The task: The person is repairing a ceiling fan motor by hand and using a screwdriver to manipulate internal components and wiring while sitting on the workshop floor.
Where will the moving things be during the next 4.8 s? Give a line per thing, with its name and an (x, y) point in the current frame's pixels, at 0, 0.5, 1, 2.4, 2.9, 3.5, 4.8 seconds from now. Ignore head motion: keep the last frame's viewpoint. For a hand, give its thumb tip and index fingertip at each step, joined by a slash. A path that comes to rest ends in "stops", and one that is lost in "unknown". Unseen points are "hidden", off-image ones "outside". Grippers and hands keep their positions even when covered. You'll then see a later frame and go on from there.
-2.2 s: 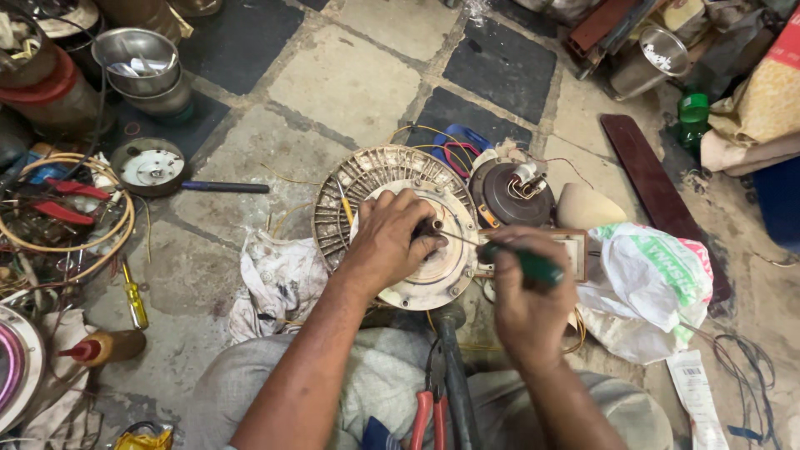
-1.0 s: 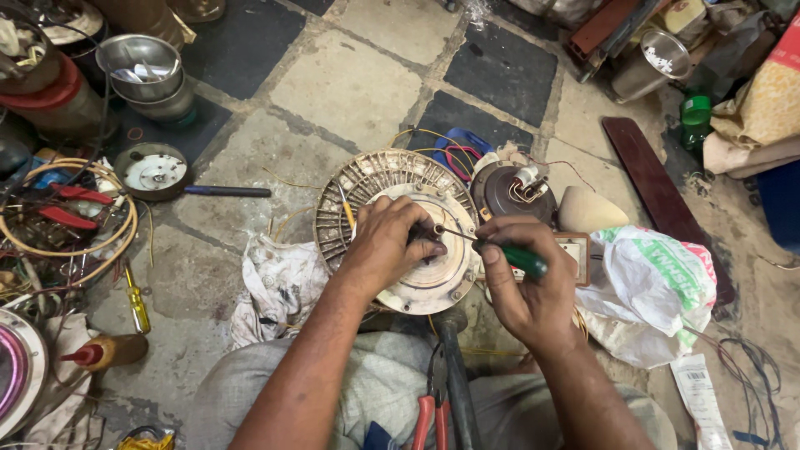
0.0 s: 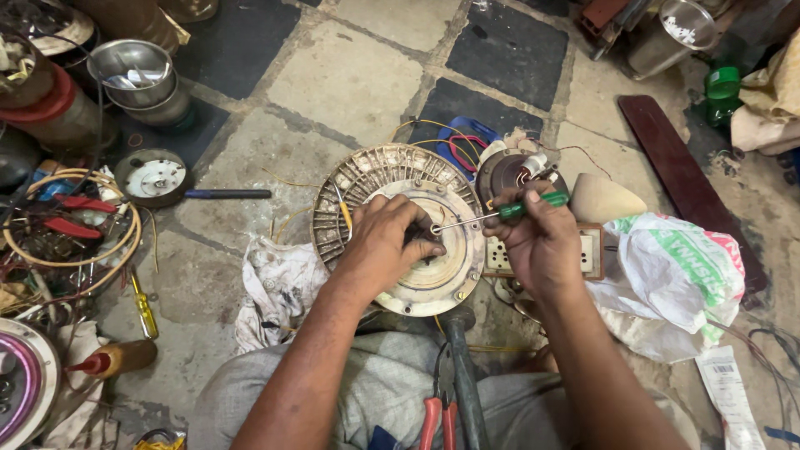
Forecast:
green-handled screwdriver: (502, 212) (504, 215) (493, 236) (503, 262) (533, 245) (442, 233) (541, 236)
left hand: (439, 253)/(424, 224) (440, 256)/(425, 227) (438, 254)/(422, 228) (437, 253)/(422, 225) (437, 254)/(422, 225) (430, 248)/(423, 219) (440, 235)/(434, 224)
right hand: (536, 195)/(529, 191) (523, 199)/(523, 197) (533, 228)/(521, 224) (525, 269)/(526, 257) (531, 232)/(514, 227) (449, 248)/(437, 226) (525, 233)/(522, 245)

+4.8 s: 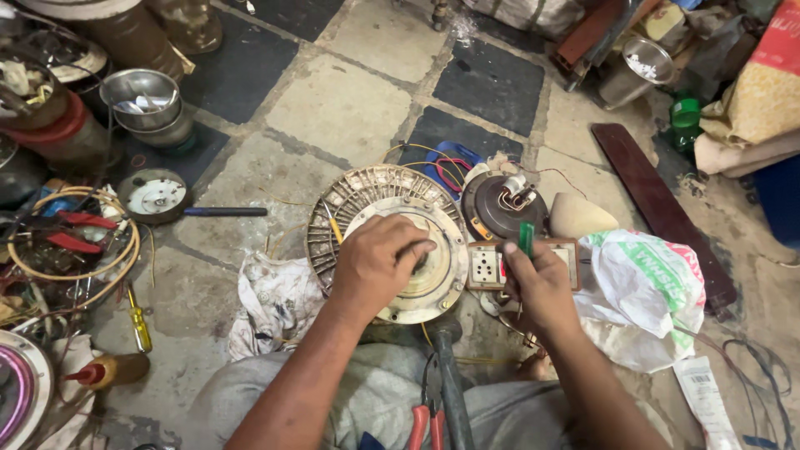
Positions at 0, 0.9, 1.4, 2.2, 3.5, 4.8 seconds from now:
green-handled screwdriver: (525, 250) (479, 266) (511, 254) (437, 285) (422, 273) (455, 254)
left hand: (429, 248)/(423, 237) (428, 254)/(412, 229) (418, 246)/(417, 225) (416, 239)/(411, 232) (402, 233)/(398, 230) (416, 240)/(414, 234)
right hand: (511, 248)/(508, 259) (470, 265)/(472, 247) (504, 262)/(506, 239) (441, 293)/(428, 258) (425, 281)/(413, 257) (437, 233)/(434, 232)

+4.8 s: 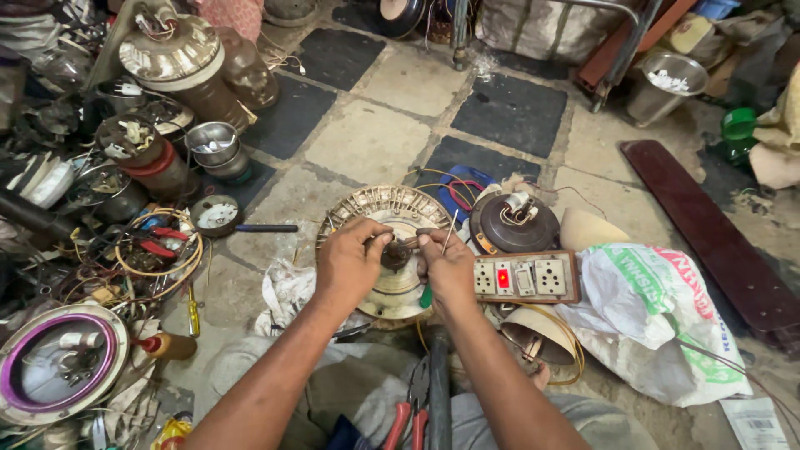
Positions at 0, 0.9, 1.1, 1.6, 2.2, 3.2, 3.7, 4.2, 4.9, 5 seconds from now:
green-handled screwdriver: (441, 256) (441, 258) (440, 262) (432, 266) (429, 274) (440, 263) (444, 262) stops
left hand: (386, 236)/(386, 231) (410, 244)/(409, 230) (408, 245)/(411, 230) (375, 263)/(386, 239) (373, 271)/(389, 234) stops
right hand: (423, 237)/(422, 236) (417, 242)/(425, 241) (420, 245)/(422, 242) (411, 261)/(414, 259) (409, 265)/(413, 255) (412, 256)/(418, 251) stops

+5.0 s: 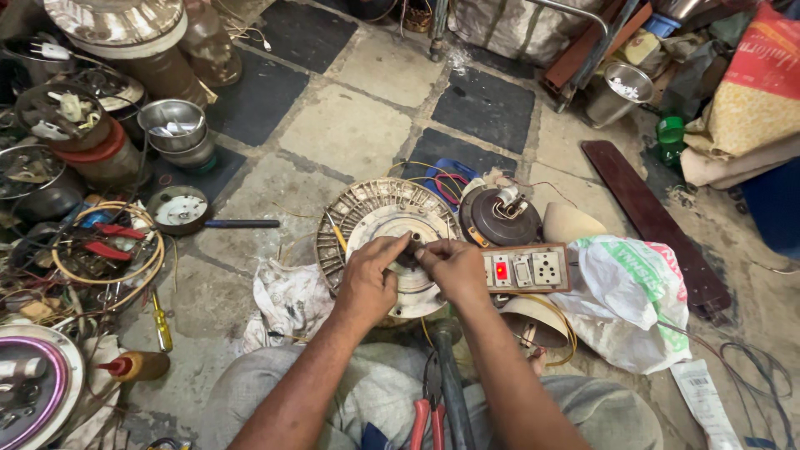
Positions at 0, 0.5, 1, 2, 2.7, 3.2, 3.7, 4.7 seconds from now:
green-handled screwdriver: (451, 262) (447, 267) (445, 263) (459, 276) (430, 276) (425, 275) stops
left hand: (388, 274)/(410, 232) (387, 272)/(407, 233) (389, 270)/(408, 233) (402, 250)/(395, 235) (405, 261)/(402, 237) stops
right hand: (419, 252)/(424, 253) (417, 255)/(420, 257) (418, 254)/(422, 248) (452, 257)/(441, 244) (430, 279)/(417, 259) (425, 279)/(416, 262) (426, 280)/(416, 262) (421, 270)/(414, 263)

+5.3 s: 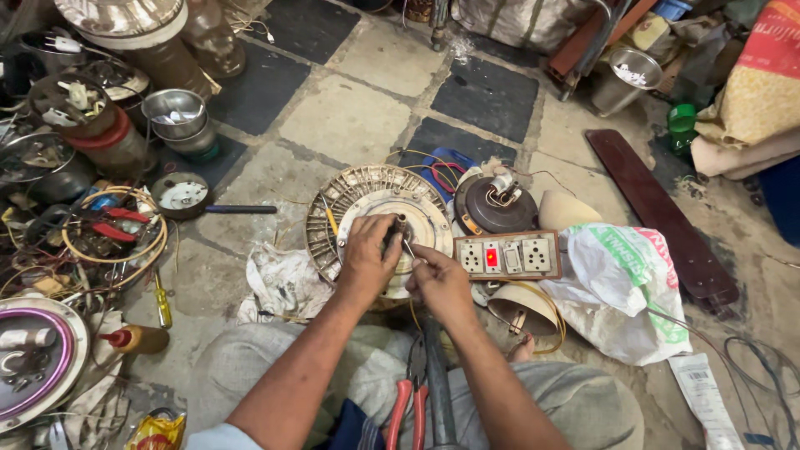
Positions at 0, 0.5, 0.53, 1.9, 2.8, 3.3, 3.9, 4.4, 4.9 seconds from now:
green-handled screwdriver: (416, 262) (415, 257) (414, 257) (423, 260) (415, 258) (421, 255) (422, 251) stops

